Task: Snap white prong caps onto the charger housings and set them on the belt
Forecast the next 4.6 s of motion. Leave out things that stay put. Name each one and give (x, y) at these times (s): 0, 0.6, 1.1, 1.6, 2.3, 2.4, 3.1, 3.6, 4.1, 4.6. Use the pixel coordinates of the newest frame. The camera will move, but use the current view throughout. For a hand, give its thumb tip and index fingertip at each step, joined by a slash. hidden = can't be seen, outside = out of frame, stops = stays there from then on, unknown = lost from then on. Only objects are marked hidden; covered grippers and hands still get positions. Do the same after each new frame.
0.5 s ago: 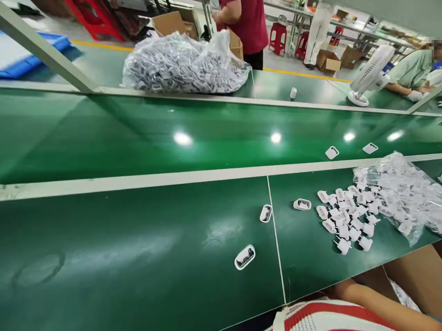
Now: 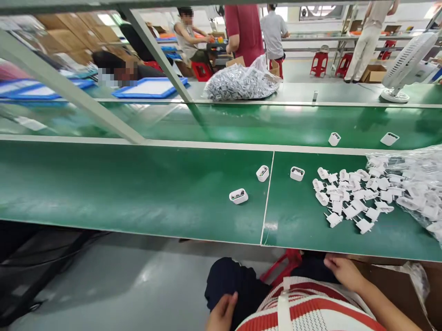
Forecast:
white charger housing: (238, 196) (238, 196) (253, 176) (252, 180) stops
white charger housing: (334, 139) (334, 139) (312, 139) (297, 172) (304, 180) (305, 183) (305, 184) (305, 187) (304, 180) (304, 187)
left hand: (244, 299)/(237, 311) (244, 198)/(224, 180) (269, 176)/(263, 165) (290, 180)/(294, 159) (303, 185)/(305, 178) (304, 188)/(305, 179) (303, 189)/(306, 182) (298, 189)/(306, 182) (300, 187)/(306, 172) (299, 194)/(308, 175)
right hand: (320, 262)/(322, 261) (327, 138)/(328, 139) (307, 145)/(305, 139) (298, 204)/(291, 186) (310, 187)/(316, 175) (310, 187)/(317, 174) (315, 181)/(308, 167) (314, 176)/(311, 165) (312, 178)/(314, 171) (314, 179)/(313, 171)

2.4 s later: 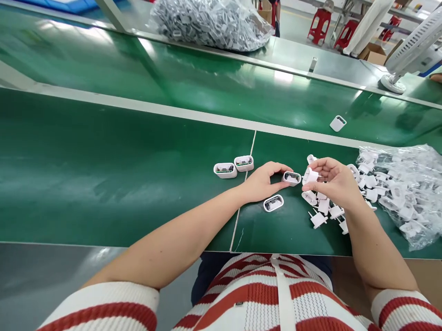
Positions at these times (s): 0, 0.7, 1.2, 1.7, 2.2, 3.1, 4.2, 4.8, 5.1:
white prong cap: (310, 176) (305, 172) (301, 170) (301, 173) (302, 174) (291, 175) (289, 176) stops
left hand: (290, 184)/(292, 173) (289, 186)/(293, 176) (283, 185)/(293, 177) (285, 182)/(295, 165) (284, 191)/(297, 169) (288, 187)/(293, 180) (292, 185)/(293, 181) stops
right hand: (299, 188)/(308, 170) (306, 180)/(299, 162) (305, 174)/(304, 159) (302, 175)/(305, 167) (304, 177)/(304, 167) (298, 173)/(290, 171) (293, 174)/(289, 175) (291, 180)/(288, 178) (293, 177)/(288, 180)

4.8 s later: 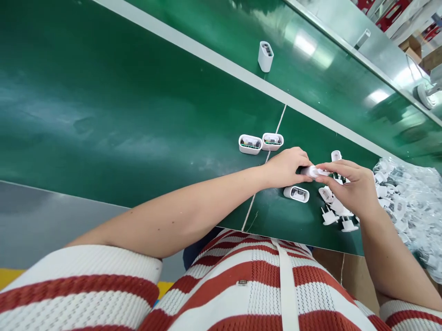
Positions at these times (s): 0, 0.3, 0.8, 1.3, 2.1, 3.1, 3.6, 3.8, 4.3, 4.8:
white charger housing: (297, 194) (297, 194) (297, 194) (297, 194) (297, 194) (297, 194) (277, 145) (274, 140) stops
white charger housing: (307, 172) (303, 170) (304, 172) (305, 174) (309, 185) (340, 181) (332, 189) (324, 193) (313, 187) (306, 184)
white charger housing: (266, 56) (266, 56) (266, 56) (266, 56) (188, 1) (208, 99) stops
white prong cap: (316, 172) (308, 169) (310, 172) (312, 175) (318, 184) (352, 183) (343, 191) (333, 194) (328, 188) (317, 184)
left hand: (312, 181)/(312, 174) (312, 181)/(314, 173) (313, 180)/(313, 174) (313, 179)/(310, 175) (225, 40)/(196, 4) (303, 207)/(316, 164) (279, 149)/(282, 138) (284, 180)/(303, 150) (305, 190)/(307, 183) (305, 188)/(307, 185)
right hand: (317, 174)/(314, 171) (319, 171)/(313, 173) (321, 170)/(315, 169) (320, 170)/(316, 169) (305, 183)/(301, 178) (316, 177)/(314, 172) (309, 184)/(306, 177) (303, 188)/(299, 180) (318, 185)/(311, 180) (325, 182)/(320, 178)

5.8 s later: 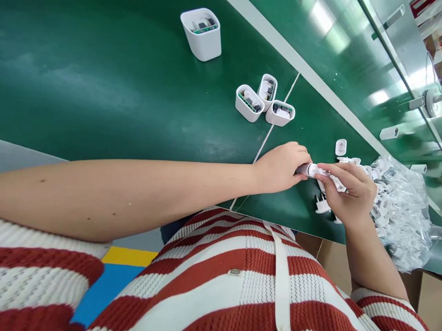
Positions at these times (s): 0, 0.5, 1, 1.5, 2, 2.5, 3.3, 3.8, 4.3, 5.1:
white charger housing: (305, 169) (304, 169) (308, 174) (347, 78) outside stops
white charger housing: (389, 133) (389, 133) (389, 133) (389, 133) (389, 133) (436, 108) (312, 168) (308, 171) (304, 168) (354, 174)
white prong cap: (315, 170) (313, 167) (323, 180) (361, 67) outside stops
white prong cap: (340, 147) (340, 147) (340, 147) (338, 149) (377, 155) (402, 157) (325, 171) (318, 174) (314, 171) (351, 163)
left hand: (305, 176)/(307, 171) (307, 176)/(307, 173) (307, 176)/(307, 172) (335, 97)/(337, 78) (347, 88)/(372, 20) (353, 111)/(362, 94) (306, 176)/(309, 169) (307, 175)/(307, 167) (306, 174)/(307, 169) (318, 161)/(326, 148)
right hand: (321, 172)/(317, 168) (321, 170)/(316, 168) (320, 170)/(312, 167) (337, 152)/(338, 142) (352, 156)/(367, 147) (377, 157)/(381, 146) (322, 169)/(317, 164) (320, 167)/(314, 162) (321, 165)/(315, 162) (347, 163)/(358, 145)

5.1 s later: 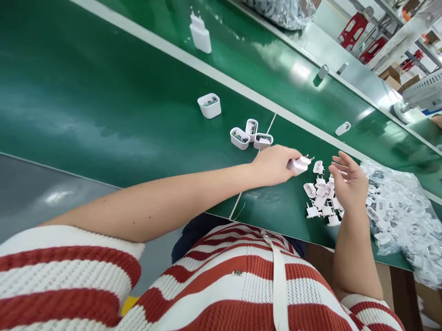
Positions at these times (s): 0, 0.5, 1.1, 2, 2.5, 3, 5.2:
white charger housing: (296, 165) (315, 95) (265, 87) stops
white charger housing: (343, 129) (343, 129) (346, 123) (305, 170) (292, 171) (285, 171) (424, 85)
white prong cap: (304, 162) (313, 88) (308, 81) stops
white prong cap: (318, 167) (322, 169) (355, 165) (316, 170) (299, 170) (291, 170) (434, 73)
left hand: (298, 170)/(304, 159) (295, 106)/(292, 85) (325, 130)/(326, 124) (296, 182)/(299, 175) stops
right hand: (325, 168)/(331, 153) (317, 170)/(322, 170) (347, 167)/(343, 160) (313, 177)/(310, 170) (306, 173)/(299, 167) (307, 171)/(298, 170) (305, 170)/(315, 167)

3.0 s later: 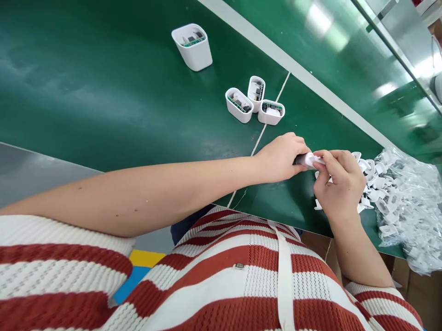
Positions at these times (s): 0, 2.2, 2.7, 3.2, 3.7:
white charger housing: (192, 47) hidden hidden hidden (295, 173)
white prong cap: hidden (338, 164) (349, 162) (368, 157) (348, 161)
right hand: (325, 159)/(313, 156) (324, 158)/(334, 154) (357, 150)/(345, 149) (389, 159)/(355, 150) (361, 160)/(349, 156)

